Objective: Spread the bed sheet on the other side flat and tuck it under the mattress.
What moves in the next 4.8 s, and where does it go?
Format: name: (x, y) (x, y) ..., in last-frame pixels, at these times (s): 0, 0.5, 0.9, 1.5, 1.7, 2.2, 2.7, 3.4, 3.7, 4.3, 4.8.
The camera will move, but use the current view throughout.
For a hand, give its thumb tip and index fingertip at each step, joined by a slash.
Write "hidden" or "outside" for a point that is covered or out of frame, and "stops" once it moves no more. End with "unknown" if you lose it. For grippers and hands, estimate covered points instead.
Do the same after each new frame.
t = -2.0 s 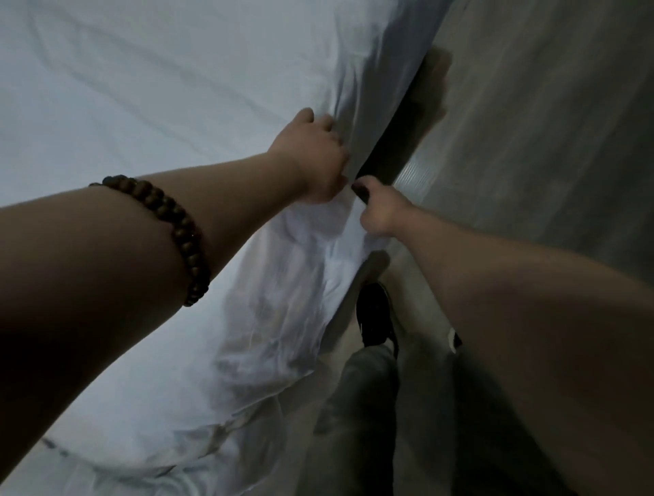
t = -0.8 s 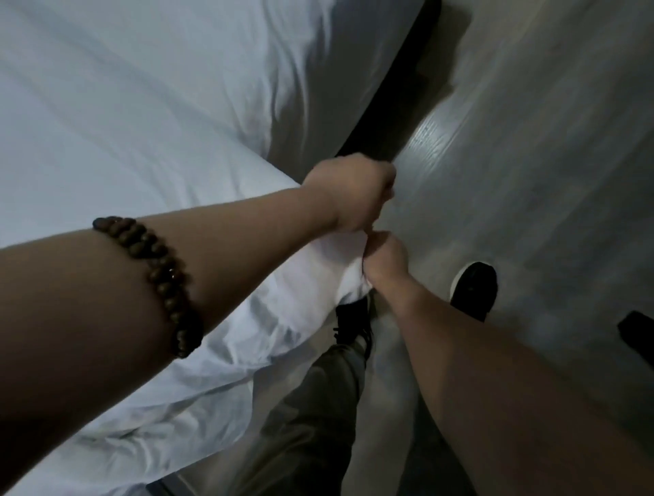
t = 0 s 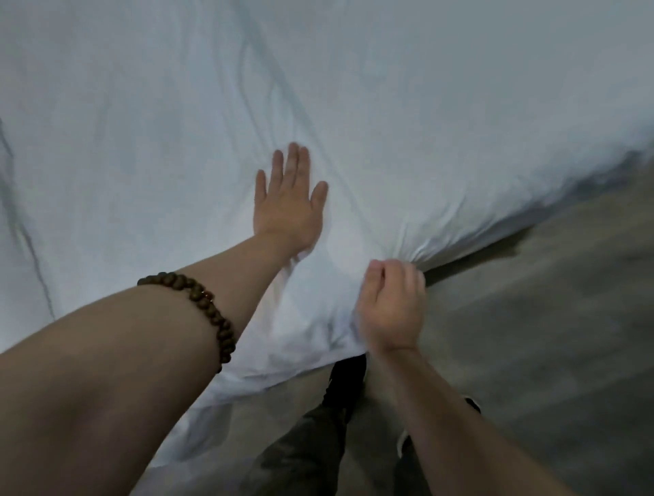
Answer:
white quilt: (153, 174) (136, 145) (144, 136) (163, 103) (153, 104) (172, 86) (151, 27) outside outside outside outside
left hand: (319, 184)/(298, 152) (289, 142)/(268, 116) (296, 149)/(276, 126) (301, 143)/(276, 129) (313, 143)/(275, 128) (310, 132)/(264, 151) (262, 96)/(247, 130) outside outside outside outside
right hand: (381, 267)/(381, 281) (220, 73)/(215, 56) (223, 52)/(232, 33) (262, 51)/(269, 63) (251, 27)/(260, 19) (256, 86)/(224, 90) (230, 27)/(202, 37) outside outside outside outside

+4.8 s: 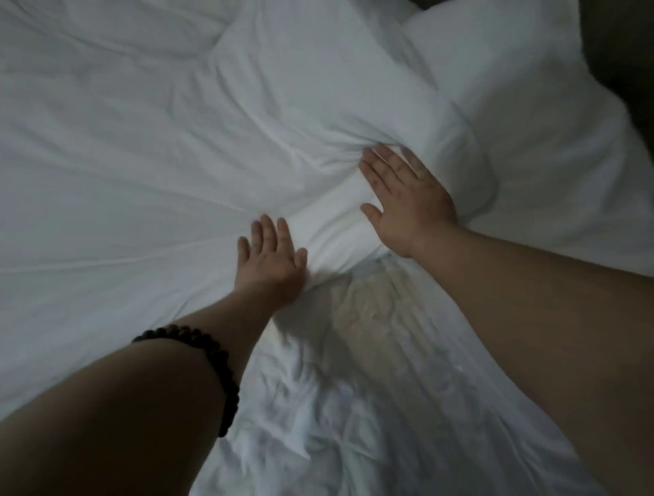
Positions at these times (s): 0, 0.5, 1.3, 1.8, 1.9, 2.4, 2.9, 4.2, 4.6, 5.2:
white quilt: (235, 143) (182, 159) outside outside outside outside outside outside outside outside
left hand: (301, 247)/(278, 218) (299, 249)/(291, 219) outside outside outside outside outside outside outside outside
right hand: (361, 200)/(367, 155) (392, 193)/(393, 159) outside outside outside outside outside unknown

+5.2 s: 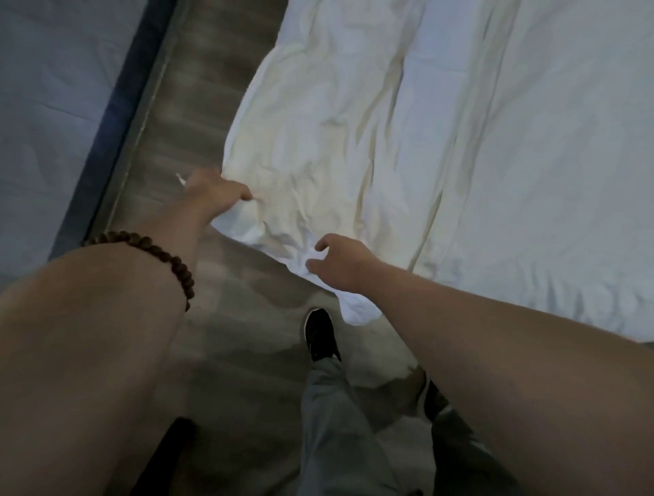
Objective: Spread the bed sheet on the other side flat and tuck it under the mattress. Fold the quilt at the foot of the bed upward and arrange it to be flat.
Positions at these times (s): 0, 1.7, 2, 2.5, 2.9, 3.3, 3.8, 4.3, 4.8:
white quilt: (429, 143) outside outside outside outside outside outside stops
left hand: (257, 197)/(225, 186) outside outside outside outside outside (582, 235)/(535, 208) (183, 40)/(181, 23) outside
right hand: (309, 260)/(319, 245) outside outside outside outside outside outside (429, 171)/(426, 182) outside

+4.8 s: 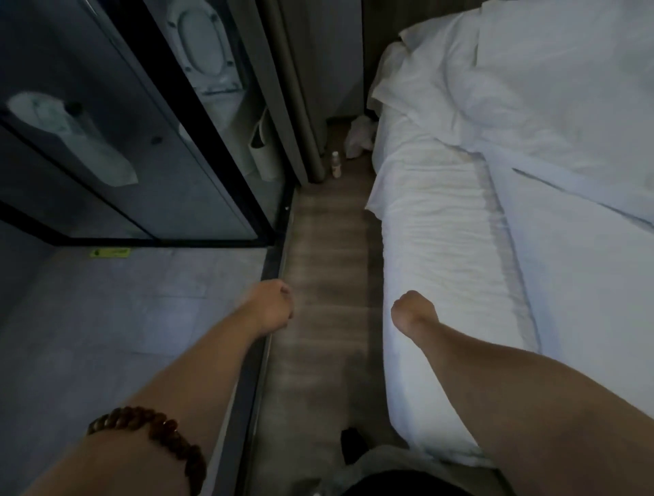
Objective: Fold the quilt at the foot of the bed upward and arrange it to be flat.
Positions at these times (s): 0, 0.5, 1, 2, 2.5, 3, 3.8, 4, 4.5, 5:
white quilt: (572, 174) (572, 174) (572, 174) (478, 163) (495, 150) (534, 119) (539, 123) (565, 120) (525, 167) (535, 128)
left hand: (289, 304)/(292, 306) (290, 155)/(292, 159) (356, 83)/(358, 82) (413, 99)/(412, 106) (434, 51)/(434, 57) outside outside outside (594, 17)/(602, 11) (545, 13)/outside
right hand: (402, 305)/(401, 308) (373, 183)/(373, 190) (410, 125)/(403, 133) (456, 125)/(454, 136) (475, 102)/(470, 110) (495, 36)/(490, 52) outside/(593, 6) outside (601, 93)/(614, 110) (587, 107)/(615, 116)

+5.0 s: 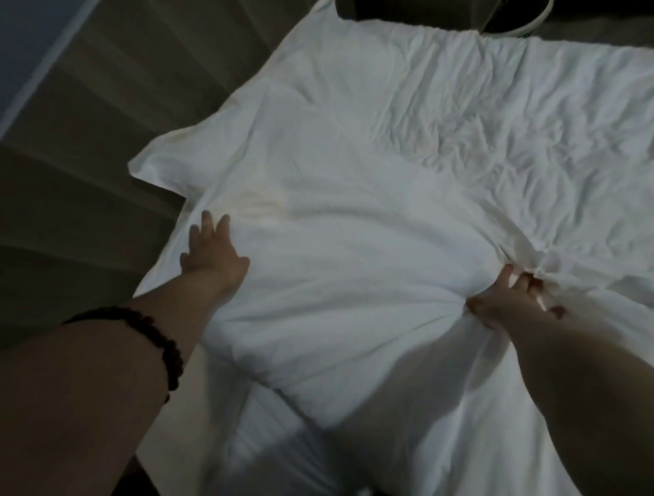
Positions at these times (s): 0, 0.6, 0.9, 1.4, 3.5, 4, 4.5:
white quilt: (399, 297) (391, 327) (416, 323) (303, 333) (260, 301) (303, 302) (304, 304)
left hand: (245, 259)/(225, 218) (211, 292)/(195, 250) (220, 274)/(200, 234) (214, 271)/(225, 226) (178, 276)/(207, 282) (182, 306)/(176, 273) (175, 288)/(179, 279)
right hand: (466, 296)/(509, 267) (464, 309)/(487, 282) (344, 368)/(351, 337) (220, 161)/(274, 149) unknown

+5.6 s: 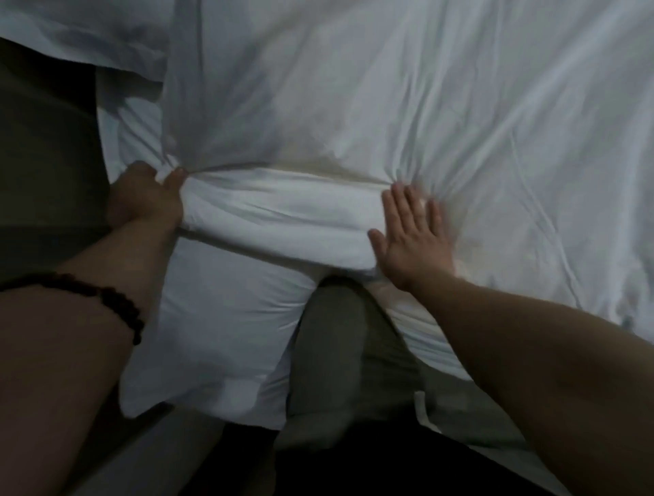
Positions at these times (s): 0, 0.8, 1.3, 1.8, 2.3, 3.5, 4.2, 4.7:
white quilt: (439, 143) outside outside outside outside outside outside outside
left hand: (183, 171)/(156, 179) (597, 80)/(572, 38) (629, 18)/outside outside outside (533, 239)/(526, 196) outside outside
right hand: (376, 228)/(393, 192) outside outside outside outside (593, 268)/(621, 233) outside outside

